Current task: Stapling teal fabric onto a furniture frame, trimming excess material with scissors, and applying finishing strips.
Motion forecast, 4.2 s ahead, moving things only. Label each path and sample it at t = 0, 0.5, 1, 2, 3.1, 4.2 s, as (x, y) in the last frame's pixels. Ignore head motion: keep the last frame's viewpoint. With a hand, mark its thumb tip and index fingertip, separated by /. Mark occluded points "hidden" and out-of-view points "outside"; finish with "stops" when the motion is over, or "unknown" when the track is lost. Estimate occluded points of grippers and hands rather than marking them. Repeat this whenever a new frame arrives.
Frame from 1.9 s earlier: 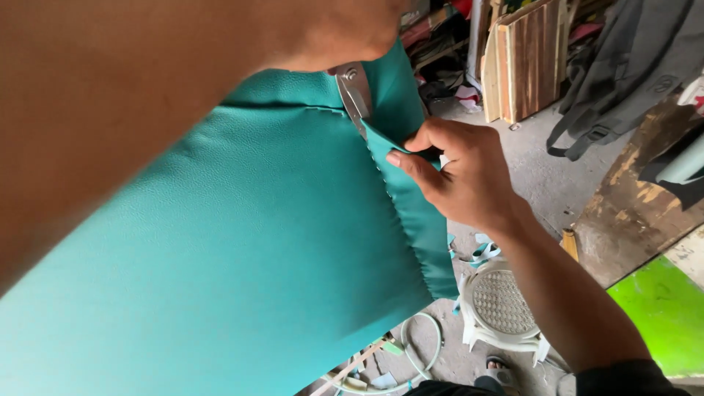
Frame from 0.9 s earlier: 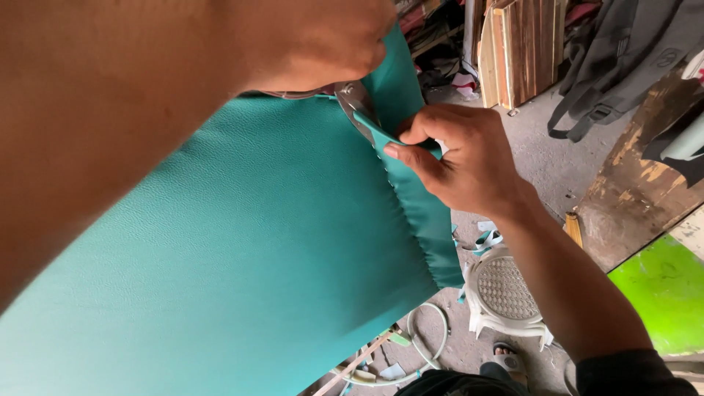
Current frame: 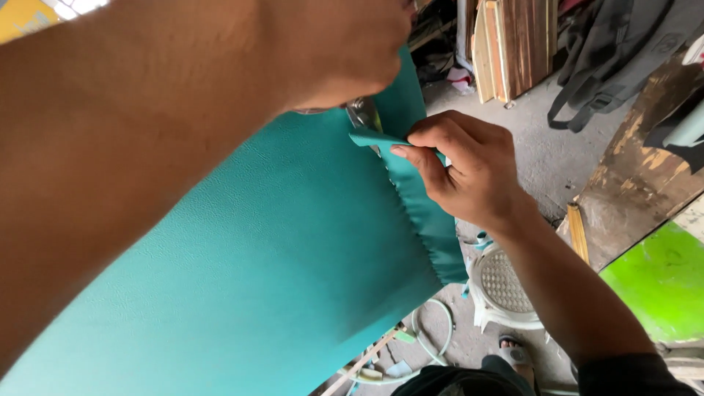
scissors with maroon handles: (360, 108) (364, 127) (367, 122) (373, 112) (354, 111) (393, 115)
wide teal fabric strip with pale backing: (414, 181) (414, 187) (431, 202) (391, 254) (421, 219) (436, 212)
left hand: (332, 33)/(309, 66) (320, 61)/(325, 105) (329, 130)/(314, 139) (390, 134)/(393, 179) (383, 129)/(367, 167) (400, 165)/(393, 164)
right hand: (396, 142)/(416, 148) (396, 147)/(416, 154) (408, 162)/(431, 170) (364, 314)/(353, 303) (380, 259)/(425, 191) (443, 221)/(444, 221)

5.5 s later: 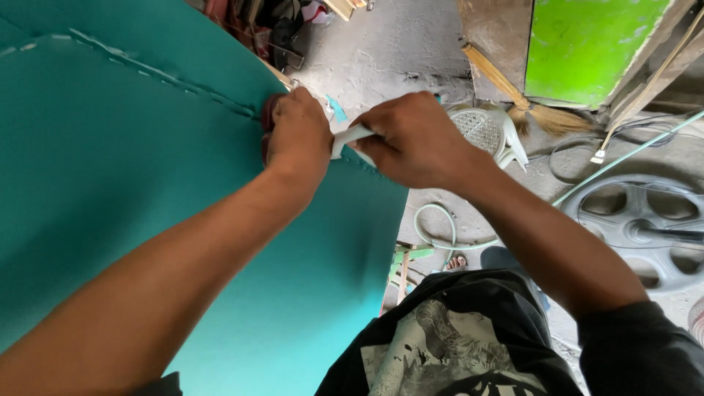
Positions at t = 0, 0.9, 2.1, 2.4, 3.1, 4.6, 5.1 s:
scissors with maroon handles: (271, 119) (286, 120) (299, 135) (296, 133) (309, 136) (344, 180) (360, 181)
wide teal fabric strip with pale backing: (354, 134) (383, 135) (414, 154) (413, 150) (404, 137) (470, 138) (502, 122)
left hand: (287, 131)/(296, 138) (279, 138)/(301, 143) (295, 159)/(312, 160) (292, 158)/(304, 166) (314, 156)/(316, 163) (367, 183)/(367, 181) (390, 181)/(384, 172)
right hand: (352, 144)/(380, 149) (386, 144)/(380, 147) (418, 161)/(414, 164) (417, 156)/(410, 161) (406, 142)/(400, 148) (471, 148)/(461, 146) (498, 130)/(484, 136)

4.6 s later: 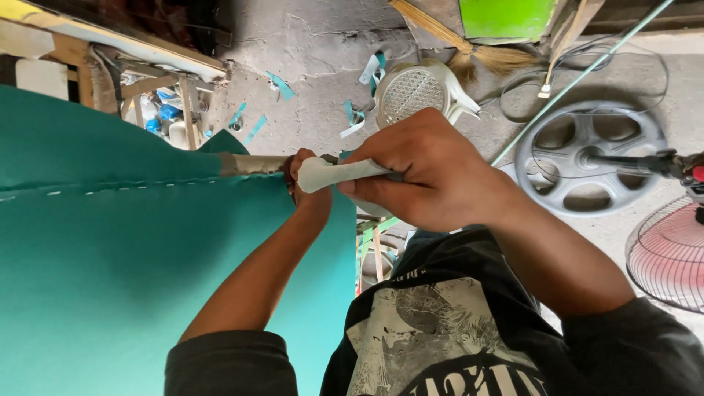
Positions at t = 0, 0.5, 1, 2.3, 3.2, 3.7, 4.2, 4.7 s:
scissors with maroon handles: (289, 174) (305, 172) (322, 170) (366, 197) (388, 187) (383, 216) (421, 223) (376, 165)
wide teal fabric strip with pale backing: (343, 173) (362, 159) (420, 112) (371, 152) (392, 152) (374, 154) hidden hidden
left hand: (314, 171)/(314, 169) (335, 167)/(327, 159) (335, 157)/(339, 162) (380, 206)/(381, 215) (405, 190)/(406, 197) (398, 213)/(402, 228) (425, 218)/(419, 228) (381, 162)/(377, 176)
right hand: (343, 187)/(337, 182) (356, 174)/(349, 177) (435, 109)/(415, 110) (363, 162)/(370, 168) (390, 166)/(395, 170) (379, 161)/(380, 149) (352, 172)/(350, 157) (344, 161)/(339, 165)

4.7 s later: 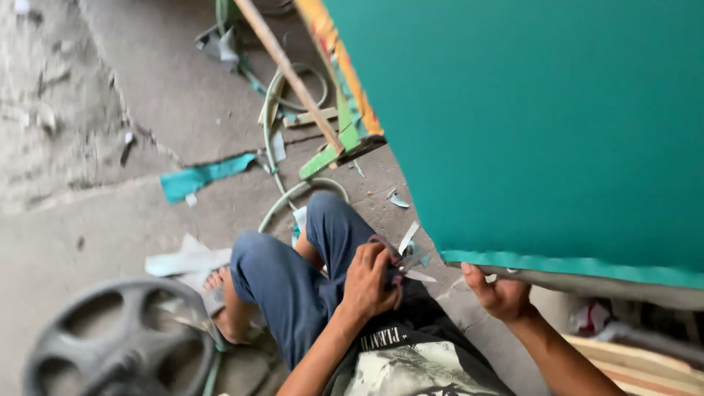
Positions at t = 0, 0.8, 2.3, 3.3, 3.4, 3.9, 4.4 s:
scissors with maroon handles: (399, 271) (420, 249) (450, 247) (444, 242) (441, 240) (444, 242) (463, 245)
thin teal fabric strip: (539, 264) (539, 264) (539, 264) (552, 260) (551, 261) (550, 271) (536, 286)
left hand: (394, 277)/(390, 255) (412, 254)/(408, 252) (437, 254)/(436, 254) (435, 249)/(433, 244) (427, 246)/(431, 243) (426, 257)/(435, 247) (456, 261)/(442, 245)
right hand: (466, 263)/(467, 251) (443, 258)/(461, 240) (472, 271)/(475, 254) (469, 277)/(474, 262) (465, 275)/(468, 263) (487, 284)/(467, 264) (480, 293)/(466, 281)

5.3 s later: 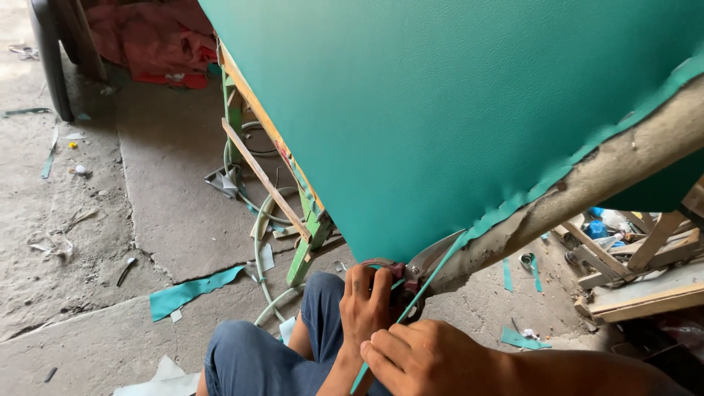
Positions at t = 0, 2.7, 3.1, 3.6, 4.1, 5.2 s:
scissors with maroon handles: (416, 272) (354, 257) (380, 304) (397, 315) (405, 316) (403, 319)
thin teal fabric strip: (429, 282) (577, 278) hidden hidden hidden hidden
left hand: (404, 278)/(388, 280) (396, 273)/(372, 258) (385, 314)/(379, 319) (394, 332)/(388, 324) (406, 335)/(398, 326) (404, 334)/(402, 332)
right hand: (370, 350)/(368, 346) (537, 289)/(569, 262) (567, 168)/(565, 176) (555, 168)/(573, 195) (549, 174)/(561, 170) (544, 185)/(585, 165)

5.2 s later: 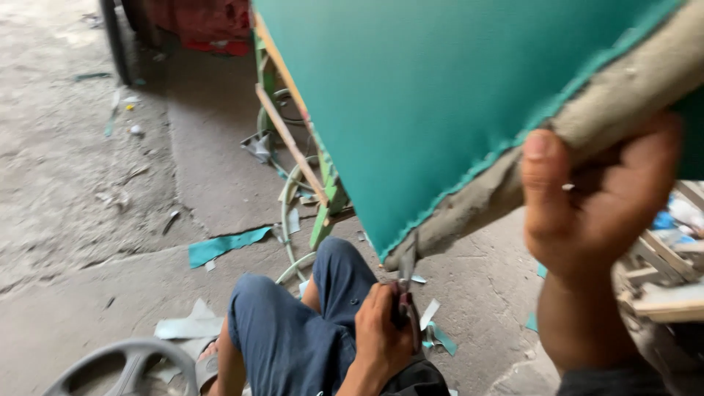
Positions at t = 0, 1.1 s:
scissors with maroon handles: (404, 286) (348, 303)
left hand: (403, 300)/(401, 298) (377, 327)/(362, 303)
right hand: (543, 141)/(597, 120) (474, 194)/(484, 173)

